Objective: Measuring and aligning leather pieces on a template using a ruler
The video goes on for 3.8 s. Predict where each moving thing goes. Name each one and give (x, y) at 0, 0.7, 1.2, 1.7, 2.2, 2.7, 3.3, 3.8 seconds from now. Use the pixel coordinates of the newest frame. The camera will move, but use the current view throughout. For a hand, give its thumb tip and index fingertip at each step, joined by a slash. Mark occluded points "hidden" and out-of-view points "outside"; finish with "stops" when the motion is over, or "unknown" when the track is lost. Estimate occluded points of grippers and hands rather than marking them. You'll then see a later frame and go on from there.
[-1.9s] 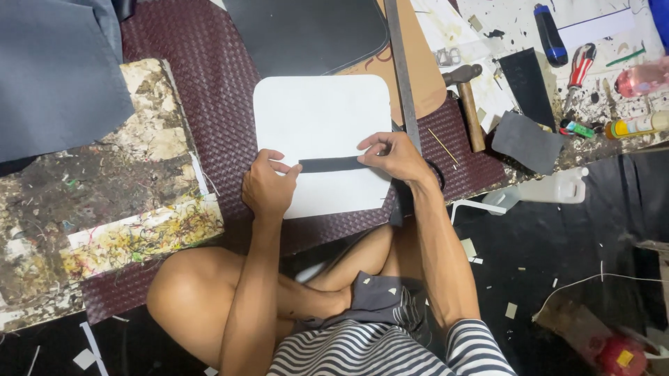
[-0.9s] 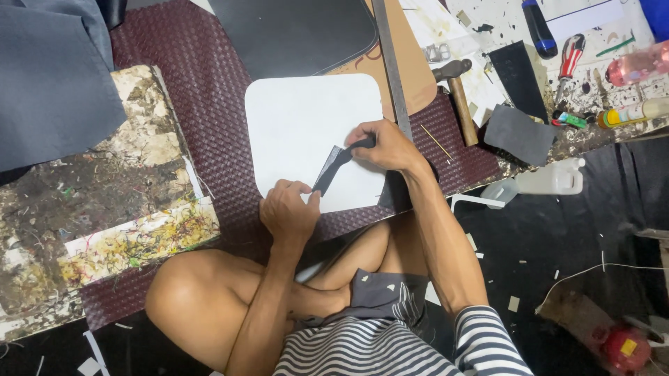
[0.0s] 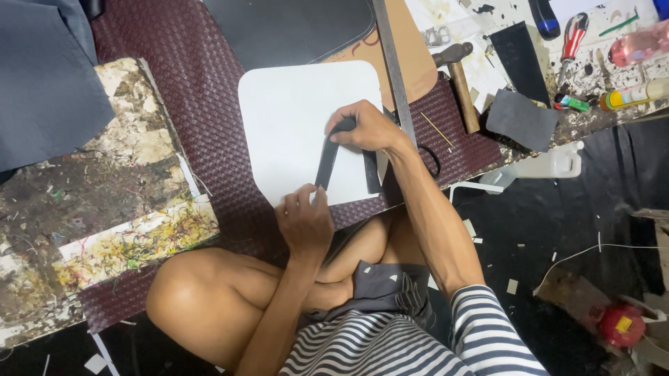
left hand: (321, 192)/(322, 191) (318, 212)/(320, 191) (320, 210)/(322, 186) (319, 200)/(324, 178) (325, 195)/(326, 176) (332, 185)/(328, 167) (339, 188)/(332, 161) (346, 190)/(333, 159)

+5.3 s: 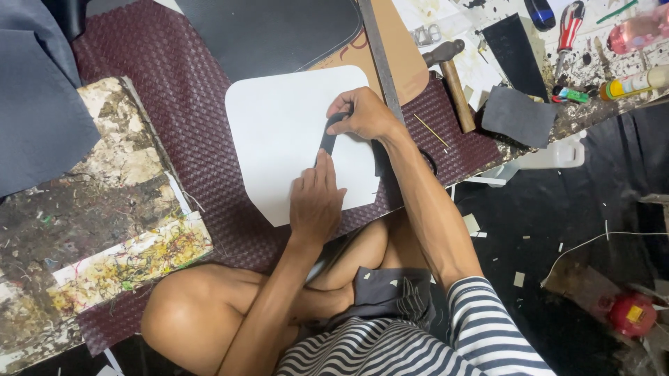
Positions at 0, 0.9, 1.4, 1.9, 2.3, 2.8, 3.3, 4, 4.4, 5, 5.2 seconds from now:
black leather strip: (328, 139) (327, 136) (326, 136) (329, 126) (328, 126) (334, 131) (343, 157) (355, 211) (354, 222) (359, 220) (371, 223)
left hand: (341, 189)/(326, 156) (343, 181)/(328, 152) (346, 178)/(329, 149) (317, 171)/(319, 152) (317, 185)/(303, 167) (315, 192)/(303, 171) (340, 216)/(325, 195) (358, 238)/(323, 194) (356, 241)/(320, 194) (363, 253)/(307, 186) (358, 253)/(319, 191)
right hand: (329, 132)/(330, 117) (327, 132)/(327, 117) (327, 133)/(327, 116) (334, 160)/(321, 144) (338, 172)/(322, 144) (331, 176)/(339, 154) (339, 185)/(337, 175) (351, 243)/(351, 225) (357, 236)/(355, 227) (370, 226)/(367, 222) (365, 237)/(360, 235)

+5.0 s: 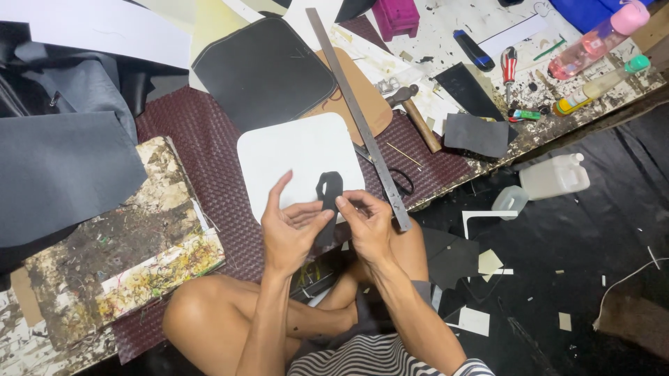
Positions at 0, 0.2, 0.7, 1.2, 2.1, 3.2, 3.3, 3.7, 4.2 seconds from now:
black leather strip: (329, 196) (336, 195) (339, 198) (338, 196) (340, 192) (323, 184) (323, 184) (326, 186) (309, 187)
left hand: (333, 217)/(290, 175) (332, 222)/(300, 180) (336, 230)/(304, 184) (335, 231)/(308, 187) (335, 238)/(305, 192) (318, 221)/(282, 179) (317, 222)/(283, 180) (329, 213)/(289, 167) (335, 208)/(301, 174)
right hand: (339, 201)/(338, 202) (329, 199)/(328, 202) (332, 198)/(330, 202) (330, 199)/(331, 208) (327, 202)/(331, 210) (332, 229)/(331, 219) (331, 229)/(331, 219) (333, 232)/(339, 229) (343, 216)/(344, 215)

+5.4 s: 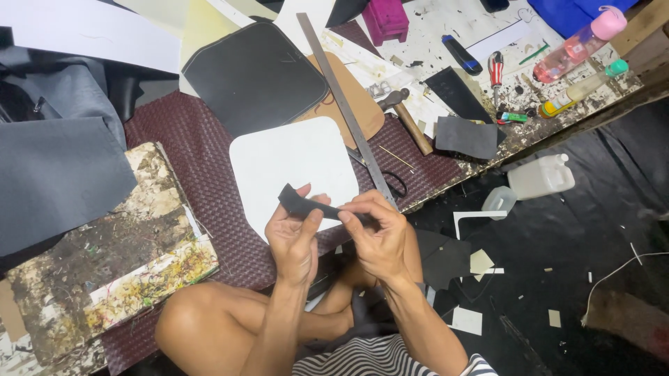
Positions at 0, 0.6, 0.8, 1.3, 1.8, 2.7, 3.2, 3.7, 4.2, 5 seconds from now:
black leather strip: (303, 205) (307, 207) (310, 208) (308, 210) (311, 210) (318, 204) (322, 207) (303, 210) (305, 189) (316, 220)
left hand: (322, 211)/(309, 189) (323, 210)/(324, 203) (323, 212)/(326, 201) (303, 209)/(306, 200) (307, 205)/(308, 198) (332, 212)/(312, 188) (319, 210)/(313, 200) (304, 204)/(305, 201) (295, 202)/(312, 209) (323, 224)/(316, 216)
right hand: (338, 212)/(338, 210) (336, 216)/(338, 211) (337, 215)/(337, 213) (341, 218)/(341, 214) (355, 206)/(348, 215) (341, 212)/(344, 224) (344, 212)/(347, 223) (354, 212)/(349, 215) (351, 220)/(350, 215) (338, 255)/(336, 255)

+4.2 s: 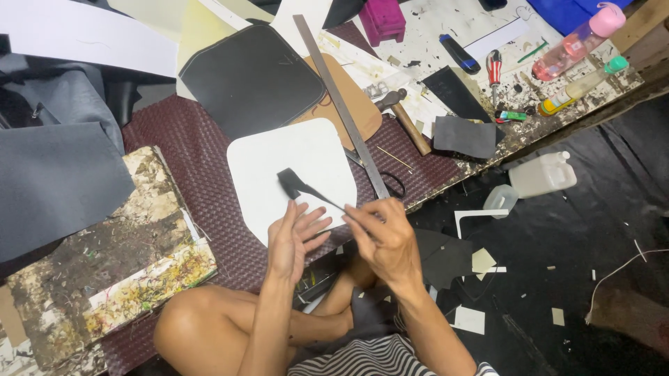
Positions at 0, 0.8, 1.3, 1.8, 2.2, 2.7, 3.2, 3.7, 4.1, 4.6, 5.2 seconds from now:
black leather strip: (298, 185) (310, 216) (311, 219) (314, 221) (332, 250) (336, 194) (311, 193) (308, 187) (306, 186) stops
left hand: (289, 198)/(307, 205) (317, 220)/(311, 212) (328, 230)/(317, 218) (320, 232)/(308, 212) (335, 269)/(313, 205) (316, 262)/(309, 236) (302, 240)/(291, 232) (304, 231)/(303, 215) (299, 225)/(300, 208) (309, 229)/(302, 211) (315, 231)/(302, 215)
right hand: (346, 216)/(345, 211) (333, 251)/(331, 251) (332, 256)/(333, 254) (331, 255)/(329, 256) (357, 209)/(323, 208) (349, 155)/(345, 149) (327, 164)/(328, 157) (330, 154)/(334, 134) (317, 179)/(319, 163) (314, 177)/(316, 162) (307, 167)/(310, 148)

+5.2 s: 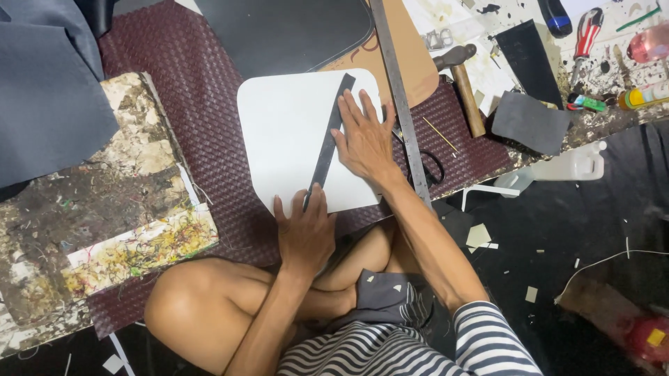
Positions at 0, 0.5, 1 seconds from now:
right hand: (333, 129)/(340, 102) (330, 115)/(335, 84) (326, 111)/(333, 79)

